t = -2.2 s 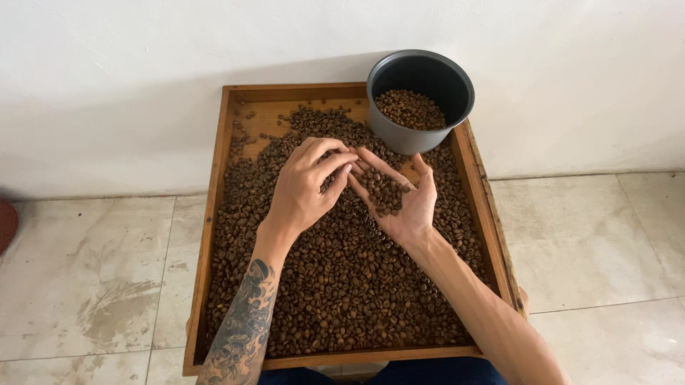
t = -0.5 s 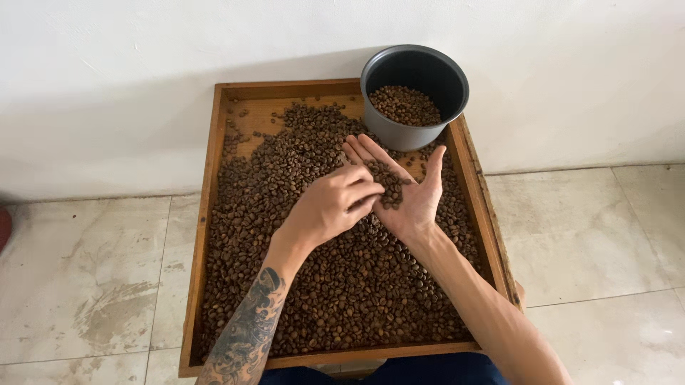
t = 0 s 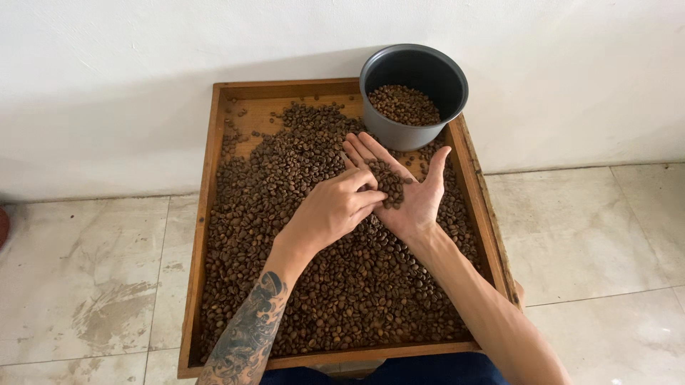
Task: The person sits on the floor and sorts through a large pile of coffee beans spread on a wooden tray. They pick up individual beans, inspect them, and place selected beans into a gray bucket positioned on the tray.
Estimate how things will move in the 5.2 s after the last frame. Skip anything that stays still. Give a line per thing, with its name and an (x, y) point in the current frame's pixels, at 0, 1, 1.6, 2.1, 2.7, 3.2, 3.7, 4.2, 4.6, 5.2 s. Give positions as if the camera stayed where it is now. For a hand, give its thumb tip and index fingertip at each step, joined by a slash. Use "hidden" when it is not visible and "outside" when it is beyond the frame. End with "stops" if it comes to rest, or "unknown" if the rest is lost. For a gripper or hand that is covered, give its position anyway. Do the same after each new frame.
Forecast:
handful of coffee beans: (387, 184) (379, 186) (376, 189) (380, 192) (386, 202) hidden hidden hidden hidden hidden
left hand: (376, 205)/(382, 201) (356, 173)/(359, 168) (351, 167)/(357, 161) (346, 163)/(350, 159) (345, 164)/(349, 161) (347, 164)/(350, 161) (348, 164)/(349, 139) (318, 157)/(315, 157) (314, 164)/(317, 154) (293, 153)/(293, 139)
right hand: (457, 151)/(365, 133) (453, 147)/(359, 138) (451, 146)/(354, 133) (459, 146)/(354, 133) (454, 144)/(354, 132) (379, 153)/(349, 165) (385, 160)/(357, 160) (408, 68)/(411, 47) (420, 176)/(417, 167) (317, 235)/(299, 207)

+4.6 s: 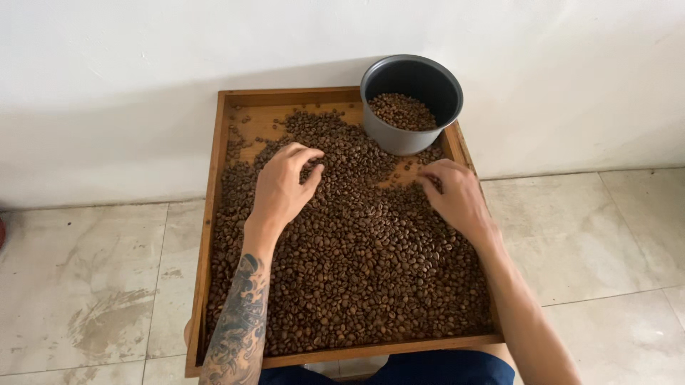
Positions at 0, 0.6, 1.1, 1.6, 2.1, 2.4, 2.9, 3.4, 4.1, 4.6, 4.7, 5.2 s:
handful of coffee beans: hidden hidden hidden hidden hidden (324, 190) (372, 188) (377, 188) (373, 190) stops
left hand: (320, 166)/(323, 157) (300, 156)/(300, 143) (300, 159)/(300, 147) (308, 168)/(311, 158) (295, 162)/(300, 154) (276, 150)/(280, 139) (288, 146)/(291, 133) (363, 179)/(370, 163) (370, 208)/(369, 159) (368, 205)/(366, 161) (375, 219)/(383, 179) (375, 214)/(377, 176)
right hand: (421, 178)/(418, 170) (327, 231)/(308, 206) (384, 167)/(372, 158) (371, 182)/(363, 175) (307, 178)/(311, 182) (335, 163)/(313, 173) (384, 163)/(356, 144) (391, 168)/(356, 141) (395, 178)/(375, 173) (391, 166)/(359, 140) (393, 182)/(367, 166) (398, 183)/(379, 173)

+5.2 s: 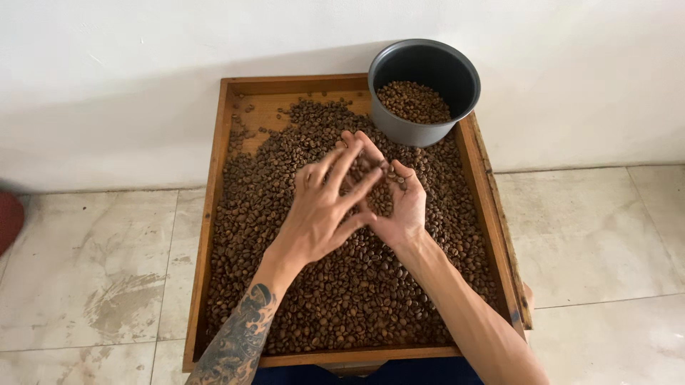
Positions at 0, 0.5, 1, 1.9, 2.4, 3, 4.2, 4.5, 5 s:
left hand: (378, 216)/(382, 174) (381, 229)/(381, 203) (378, 194)/(381, 184) (323, 168)/(325, 169) (353, 191)/(359, 187) (344, 188)/(353, 178) (364, 228)/(383, 212) (351, 215)/(371, 191) (356, 217)/(372, 198)
right hand: (405, 180)/(385, 170) (402, 161)/(366, 133) (397, 165)/(358, 136) (394, 169)/(354, 141) (406, 161)/(361, 131) (406, 161)/(358, 129) (415, 159)/(364, 128) stops

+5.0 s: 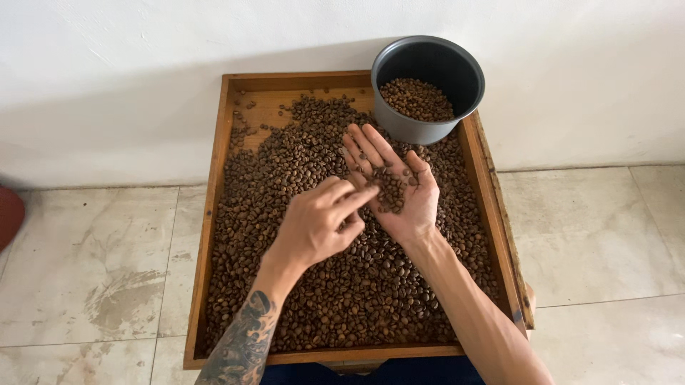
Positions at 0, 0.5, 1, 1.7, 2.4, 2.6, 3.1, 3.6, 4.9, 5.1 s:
handful of coffee beans: (389, 188) (383, 192) (381, 192) (380, 200) hidden hidden hidden hidden hidden hidden
left hand: (359, 214)/(375, 194) (363, 209)/(381, 194) (366, 210)/(378, 196) (377, 197)/(374, 195) (348, 190)/(348, 193) (313, 177)/(314, 180) (310, 182)/(308, 182) (357, 194)/(360, 185) (317, 174)/(320, 158) (299, 168)/(298, 149)
right hand: (416, 152)/(370, 124) (412, 154)/(361, 128) (431, 152)/(368, 127) (403, 157)/(362, 127) (380, 161)/(354, 137) (360, 205)/(355, 189) (352, 238)/(344, 232) (368, 172)/(346, 185) (352, 232)/(346, 228) (387, 180)/(378, 190)

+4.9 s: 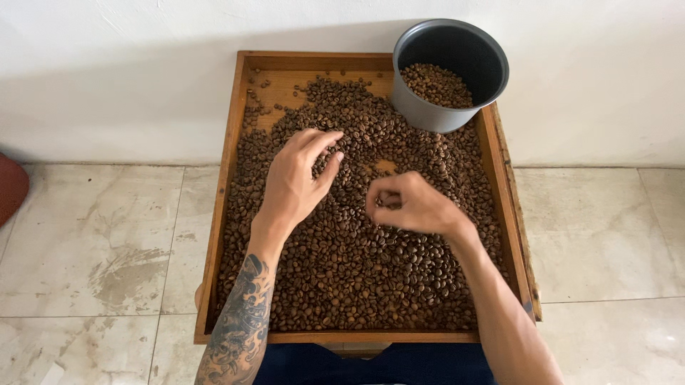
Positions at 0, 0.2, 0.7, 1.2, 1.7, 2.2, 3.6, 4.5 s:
left hand: (339, 154)/(342, 137) (320, 146)/(320, 127) (342, 144)/(319, 131) (312, 134)/(305, 121) (288, 125)/(292, 117) (323, 123)/(328, 120) (391, 139)/(385, 123) (334, 98)/(334, 99)
right hand: (369, 214)/(363, 210) (409, 163)/(399, 173) (436, 136)/(432, 146) (370, 142)/(370, 131) (462, 41)/(447, 52) (452, 92)/(443, 76) (418, 141)/(410, 131) (422, 139)/(416, 130)

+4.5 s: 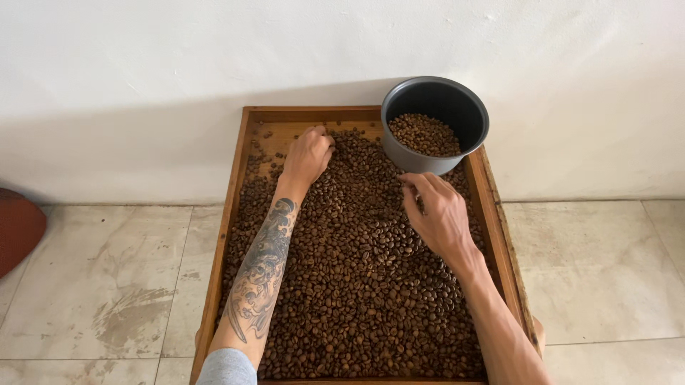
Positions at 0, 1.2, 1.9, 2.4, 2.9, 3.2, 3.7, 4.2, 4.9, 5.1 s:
left hand: (329, 147)/(329, 148) (262, 174)/(263, 176) (272, 164)/(277, 158) (258, 174)/(256, 162) (252, 176)/(250, 166) (252, 176)/(251, 169) (249, 176)/(250, 167) (272, 177)/(274, 168) (271, 183)/(276, 174) (269, 183)/(274, 173)
right hand: (406, 188)/(400, 180) (333, 148)/(326, 148) (319, 144)/(302, 150) (305, 165)/(299, 158) (298, 170)/(293, 163) (309, 131)/(300, 134) (284, 162)/(284, 160) (311, 176)/(311, 174) (306, 181)/(299, 174) (300, 187)/(292, 179)

